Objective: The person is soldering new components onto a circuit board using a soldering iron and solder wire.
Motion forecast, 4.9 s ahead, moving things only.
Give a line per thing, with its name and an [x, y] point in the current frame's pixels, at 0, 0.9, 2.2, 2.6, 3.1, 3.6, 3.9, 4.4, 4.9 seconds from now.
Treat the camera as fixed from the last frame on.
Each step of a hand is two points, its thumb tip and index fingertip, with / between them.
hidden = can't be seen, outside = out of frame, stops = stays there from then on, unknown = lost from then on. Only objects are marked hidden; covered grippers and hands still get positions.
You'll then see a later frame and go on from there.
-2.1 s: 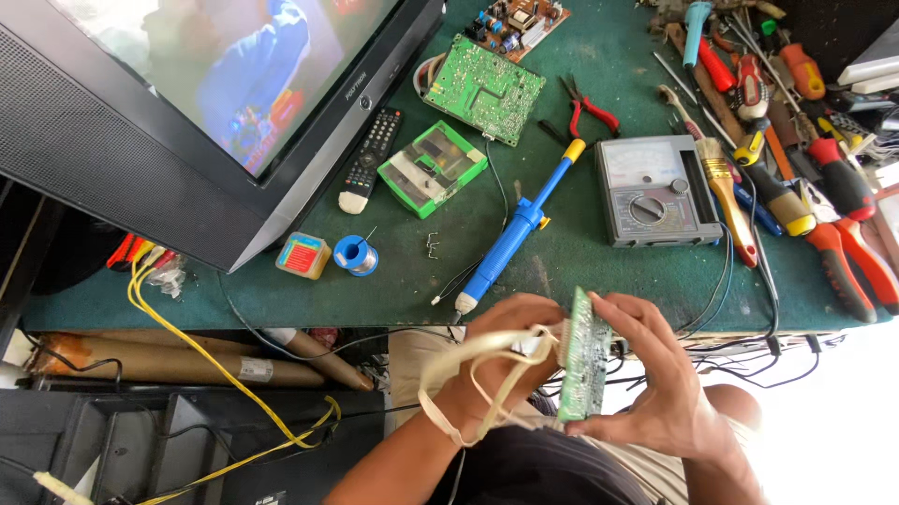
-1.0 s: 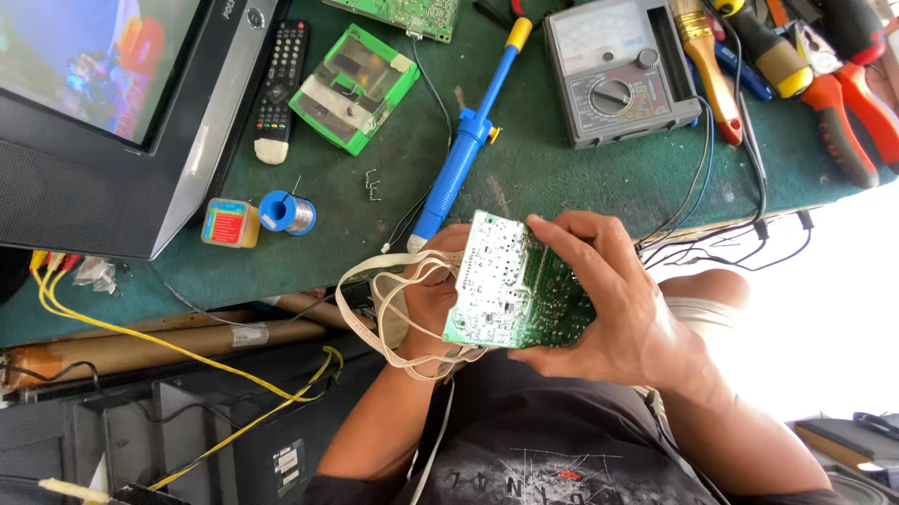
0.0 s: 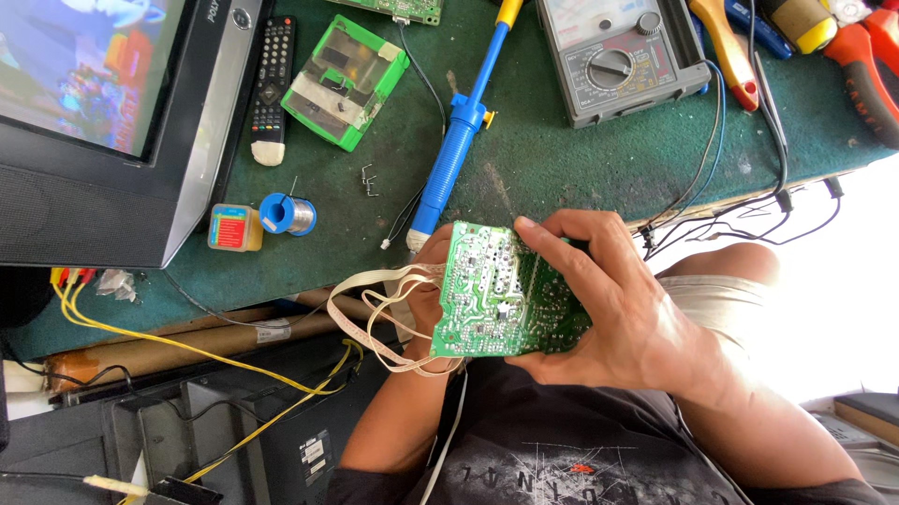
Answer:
green circuit board with cream ribbon cables: [508, 292] [511, 311] [514, 298] [516, 290] [534, 295] [536, 283] stops
left hand: [456, 244]/[479, 245] [452, 255]/[475, 256] [471, 282]/[480, 263] [474, 279]/[483, 254] [503, 294]/[502, 248] [505, 272]/[506, 246] [502, 277]/[523, 271] [503, 274]/[505, 256] [495, 278]/[512, 252]
right hand: [507, 352]/[527, 224] [515, 379]/[523, 235] [516, 369]/[526, 226] [514, 356]/[528, 219] [528, 372]/[538, 218] [514, 341]/[531, 199] [522, 344]/[533, 205] [529, 353]/[534, 207] [531, 330]/[540, 207]

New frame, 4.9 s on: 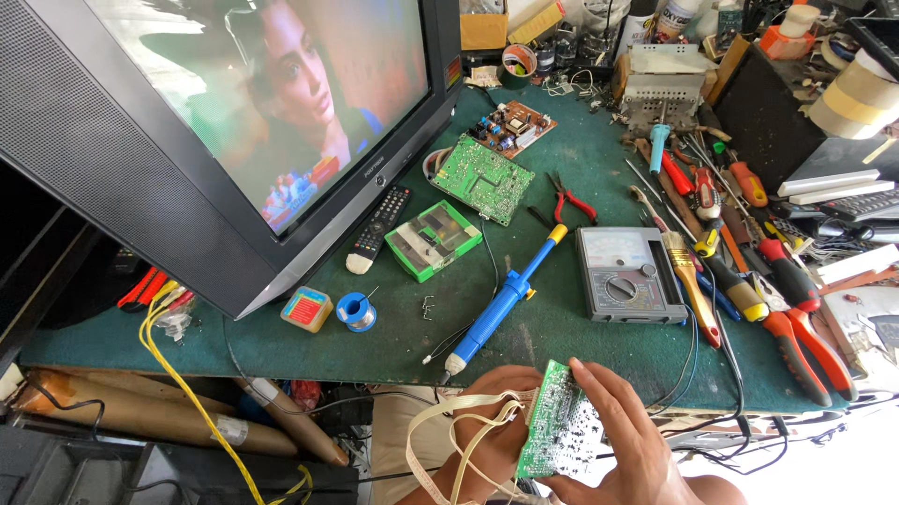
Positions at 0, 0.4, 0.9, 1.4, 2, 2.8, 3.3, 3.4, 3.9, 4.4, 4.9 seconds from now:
left hand: [536, 403]/[548, 389] [540, 394]/[548, 391] [539, 403]/[547, 382] [547, 417]/[550, 395] [519, 413]/[533, 386] [522, 408]/[530, 391] [522, 402]/[533, 394] [523, 401]/[535, 393] [497, 397]/[518, 393] [539, 423]/[547, 401] [540, 410]/[553, 383]
right hand: [542, 472]/[572, 364] [539, 478]/[571, 367] [541, 483]/[571, 364] [545, 498]/[575, 372] [542, 472]/[570, 364] [533, 467]/[567, 363] [543, 458]/[578, 365] [540, 463]/[574, 364] [539, 466]/[572, 362] [547, 488]/[578, 372] [544, 489]/[581, 364]

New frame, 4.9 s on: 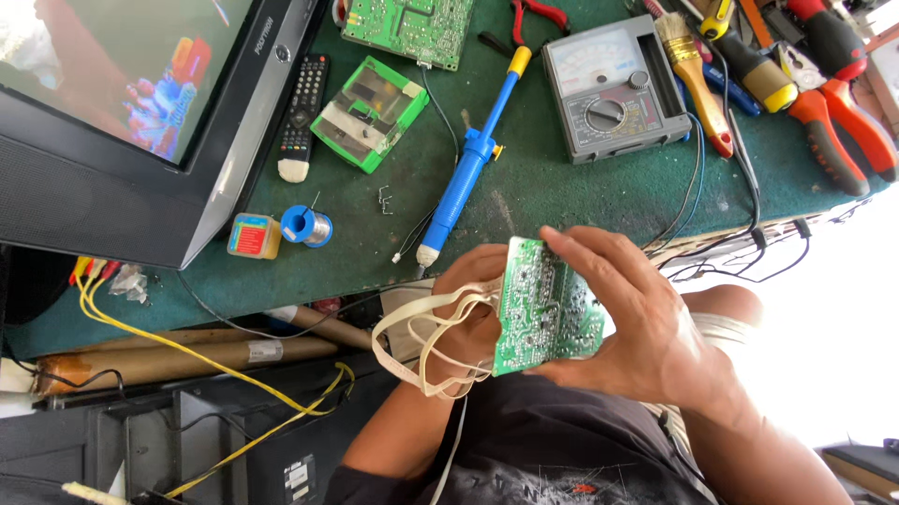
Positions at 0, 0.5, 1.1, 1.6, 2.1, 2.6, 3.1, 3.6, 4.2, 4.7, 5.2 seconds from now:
green circuit board with cream ribbon cables: [551, 306] [564, 307] [558, 311] [542, 297] [533, 295] [526, 290] [526, 287] [524, 241] [537, 243] stops
left hand: [515, 293]/[526, 259] [521, 293]/[538, 261] [523, 287]/[530, 269] [501, 287]/[511, 257] [452, 300]/[498, 289] [489, 296]/[479, 317] [491, 296]/[499, 298] [503, 312]/[510, 296] [501, 304]/[527, 301] stops
right hand: [530, 372]/[551, 233] [544, 362]/[563, 232] [538, 365]/[560, 235] [538, 345]/[540, 223] [549, 343]/[505, 233] [525, 331]/[503, 234] [522, 328]/[501, 237] [554, 255]/[538, 165] [570, 331]/[585, 257] [570, 324]/[586, 254] [571, 320]/[582, 251]

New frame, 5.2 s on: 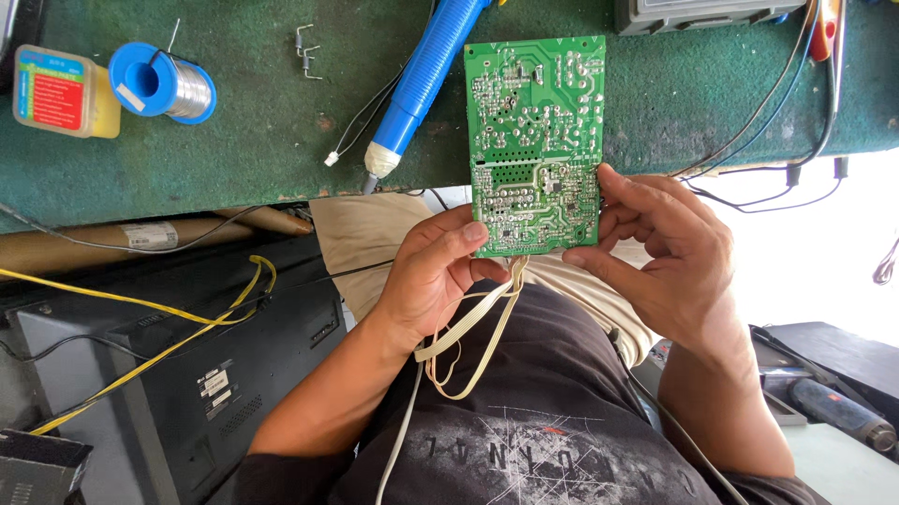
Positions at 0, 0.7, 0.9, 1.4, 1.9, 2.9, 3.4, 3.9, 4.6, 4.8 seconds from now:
green circuit board with cream ribbon cables: [537, 146] [536, 127] [519, 148] [523, 155] [519, 166] [539, 117] [537, 136] [542, 133] stops
soldering iron with light blue handle: hidden hidden outside outside outside outside [747, 259] [731, 271] [633, 288] [631, 286]
left hand: [480, 231]/[502, 217] [488, 209]/[510, 194] [472, 217]/[488, 203] [474, 217]/[494, 195] [471, 228]/[494, 205] [499, 214]/[515, 183] [497, 224]/[522, 199] stops
right hand: [568, 259]/[604, 172] [706, 179]/[730, 131] outside outside outside unknown

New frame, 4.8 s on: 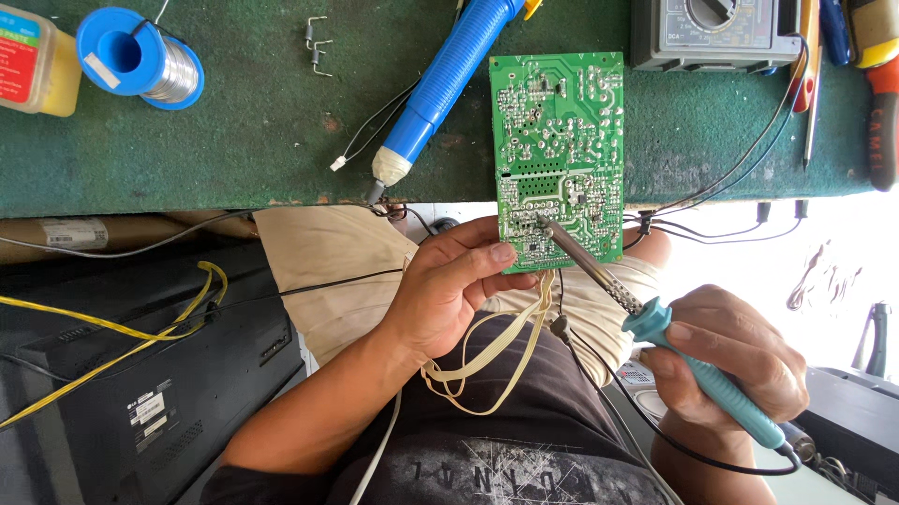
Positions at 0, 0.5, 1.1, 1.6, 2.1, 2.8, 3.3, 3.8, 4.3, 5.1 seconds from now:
soldering iron with light blue handle: [650, 323] [646, 322] [647, 322] [676, 324] [661, 241] [648, 246] [653, 248] [652, 249] [655, 251] [607, 223]
left hand: [507, 252]/[525, 227] [507, 252]/[526, 228] [506, 252]/[525, 227] [500, 245]/[528, 227] [516, 231]/[536, 211] [519, 222]/[546, 219] [508, 218]/[543, 222] [511, 230]/[538, 222] stops
right hand: [658, 349]/[682, 334] [654, 350]/[676, 335] [655, 348]/[675, 335] [689, 357]/[699, 336] [590, 272]/[645, 273] [587, 276]/[645, 282] [590, 274]/[651, 284] [588, 276]/[649, 285] [592, 272]/[651, 289] [568, 266]/[602, 258]

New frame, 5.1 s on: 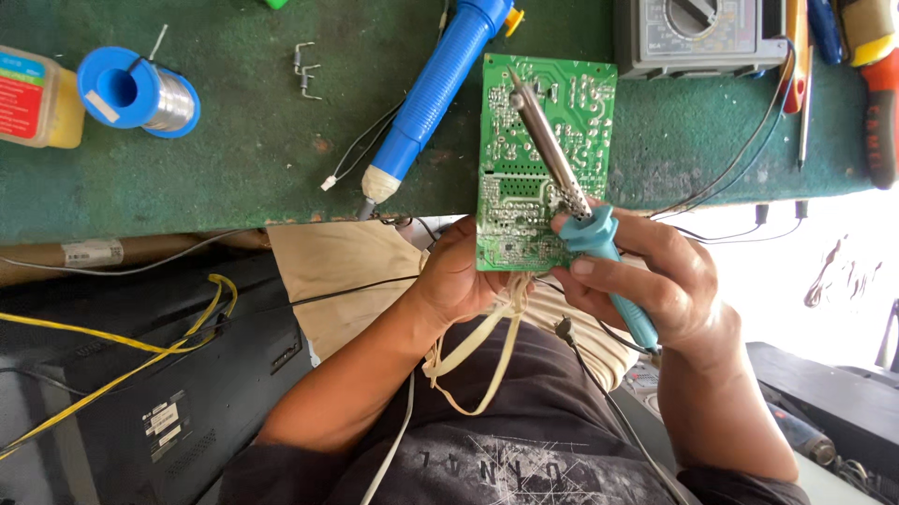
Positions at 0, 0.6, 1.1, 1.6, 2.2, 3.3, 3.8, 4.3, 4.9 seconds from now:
green circuit board with cream ribbon cables: [544, 164] [545, 172] [536, 175] [537, 184] [537, 182] [540, 167] [539, 178] stops
right hand: [558, 275]/[588, 267] [567, 278]/[590, 257] [565, 282]/[590, 255] [571, 282]/[594, 256] stops

